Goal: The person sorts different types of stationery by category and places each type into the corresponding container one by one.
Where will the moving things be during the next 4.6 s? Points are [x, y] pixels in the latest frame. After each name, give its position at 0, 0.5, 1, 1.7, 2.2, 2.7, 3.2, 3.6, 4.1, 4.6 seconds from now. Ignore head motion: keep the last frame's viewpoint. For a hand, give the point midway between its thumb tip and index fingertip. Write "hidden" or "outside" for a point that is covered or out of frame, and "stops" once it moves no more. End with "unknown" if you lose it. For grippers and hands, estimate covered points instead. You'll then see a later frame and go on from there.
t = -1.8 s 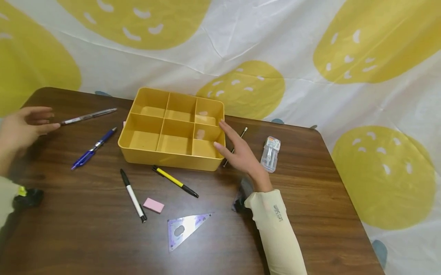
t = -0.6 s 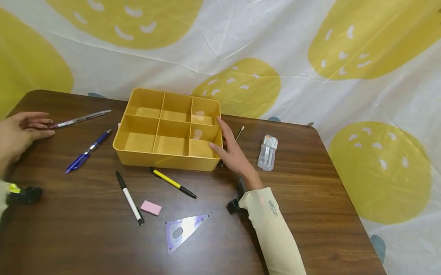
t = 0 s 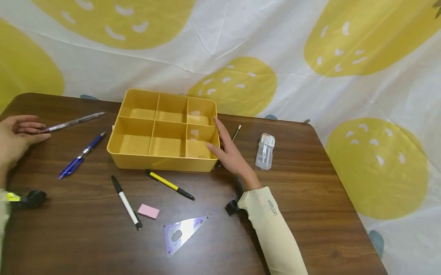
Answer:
clear pen with dark red top: [73, 122] [73, 122] [72, 122] [74, 122] [76, 124] [70, 121] [63, 115] [60, 118] stops
left hand: [56, 126] [59, 127] [59, 127] [65, 129] [68, 132] [62, 131] [56, 122] [50, 120] stops

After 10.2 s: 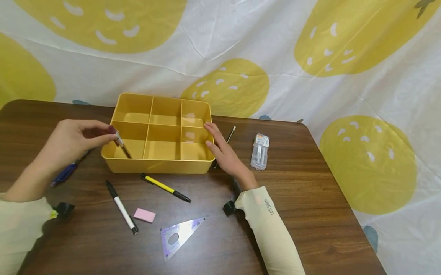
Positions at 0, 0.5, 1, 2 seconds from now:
left hand: [124, 136] [125, 134] [120, 122] unknown

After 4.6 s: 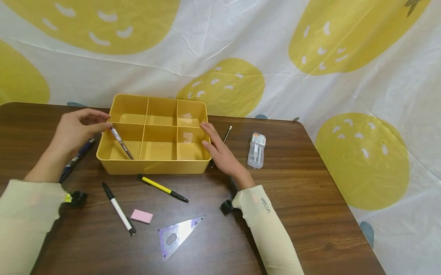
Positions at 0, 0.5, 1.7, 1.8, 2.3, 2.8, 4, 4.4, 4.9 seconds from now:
left hand: [119, 122] [116, 122] [82, 134] [78, 138] [68, 149] [72, 165] [67, 169] [65, 166] [68, 163]

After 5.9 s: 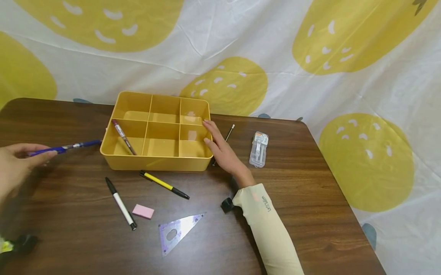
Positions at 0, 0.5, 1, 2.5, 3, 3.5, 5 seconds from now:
blue ballpoint pen: [65, 148] [64, 147] [63, 145] hidden [65, 118] [84, 123] [113, 138]

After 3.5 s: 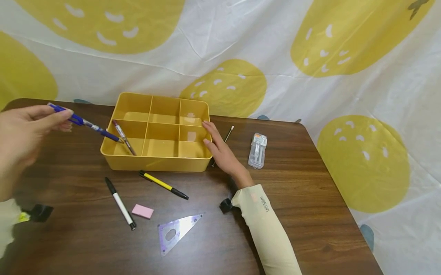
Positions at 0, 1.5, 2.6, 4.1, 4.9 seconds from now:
blue ballpoint pen: [85, 123] [113, 138] [120, 138] stops
left hand: [81, 113] [118, 129] [124, 132] [122, 133] [119, 134]

